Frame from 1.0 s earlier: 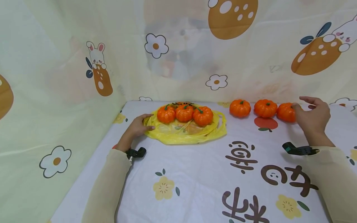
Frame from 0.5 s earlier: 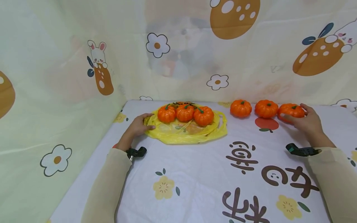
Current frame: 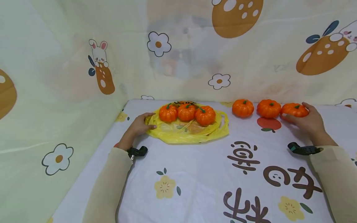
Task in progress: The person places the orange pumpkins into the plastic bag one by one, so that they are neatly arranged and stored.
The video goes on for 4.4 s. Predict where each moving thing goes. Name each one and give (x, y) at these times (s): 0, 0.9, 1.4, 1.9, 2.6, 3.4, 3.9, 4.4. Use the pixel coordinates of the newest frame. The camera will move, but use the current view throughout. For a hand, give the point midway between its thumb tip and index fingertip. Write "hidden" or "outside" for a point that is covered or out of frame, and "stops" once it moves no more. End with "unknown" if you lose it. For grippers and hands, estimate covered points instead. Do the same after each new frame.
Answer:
small orange pumpkin: (294, 112) (294, 112) (296, 111) (299, 109) (297, 106) (289, 105) (286, 103) (281, 102)
right hand: (299, 108) (299, 109) (301, 107) (303, 104) (301, 100) (292, 99) (289, 96) (283, 96)

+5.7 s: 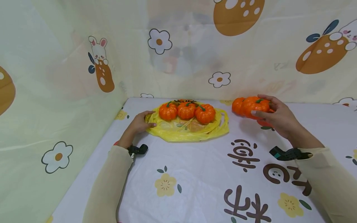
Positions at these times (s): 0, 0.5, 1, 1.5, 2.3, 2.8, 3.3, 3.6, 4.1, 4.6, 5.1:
small orange pumpkin: (256, 108) (242, 116) (224, 123) (204, 126) (174, 124) (167, 125) stops
right hand: (257, 103) (244, 112) (227, 120) (208, 122) (179, 121) (172, 121) (171, 122) (169, 123) (179, 119) (221, 107) (264, 90)

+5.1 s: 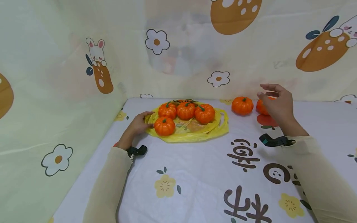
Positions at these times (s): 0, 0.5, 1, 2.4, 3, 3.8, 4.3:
small orange pumpkin: (263, 107) (263, 107) (268, 106) (267, 105) (268, 105) (267, 102) (267, 100)
right hand: (263, 89) (283, 93) (276, 100) (274, 103) (274, 102) (272, 98) (271, 96)

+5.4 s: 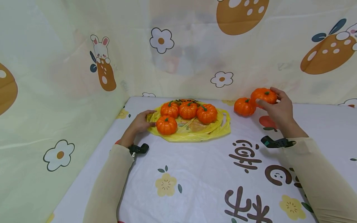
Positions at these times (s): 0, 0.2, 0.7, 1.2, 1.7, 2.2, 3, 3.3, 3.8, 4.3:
small orange pumpkin: (263, 98) (262, 97) (256, 96) (245, 100) (240, 103) (234, 106) (213, 113) (204, 117) (193, 121) (190, 123)
right hand: (268, 92) (266, 92) (261, 92) (249, 96) (243, 98) (237, 101) (217, 109) (207, 115) (197, 119) (194, 121)

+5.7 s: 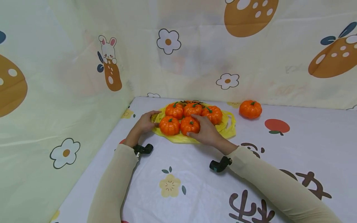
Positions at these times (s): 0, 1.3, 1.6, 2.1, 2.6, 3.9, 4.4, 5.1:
right hand: (195, 124) (227, 103) (245, 94) (263, 95) (257, 103) unknown

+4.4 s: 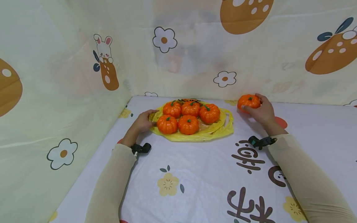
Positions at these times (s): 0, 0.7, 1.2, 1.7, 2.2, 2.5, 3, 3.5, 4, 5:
small orange pumpkin: (249, 103) (245, 102) (236, 103) (224, 110) (217, 119) (213, 125) (210, 128) (208, 130) stops
right hand: (254, 100) (250, 98) (240, 99) (228, 105) (220, 115) (217, 121) (215, 125) (214, 127) stops

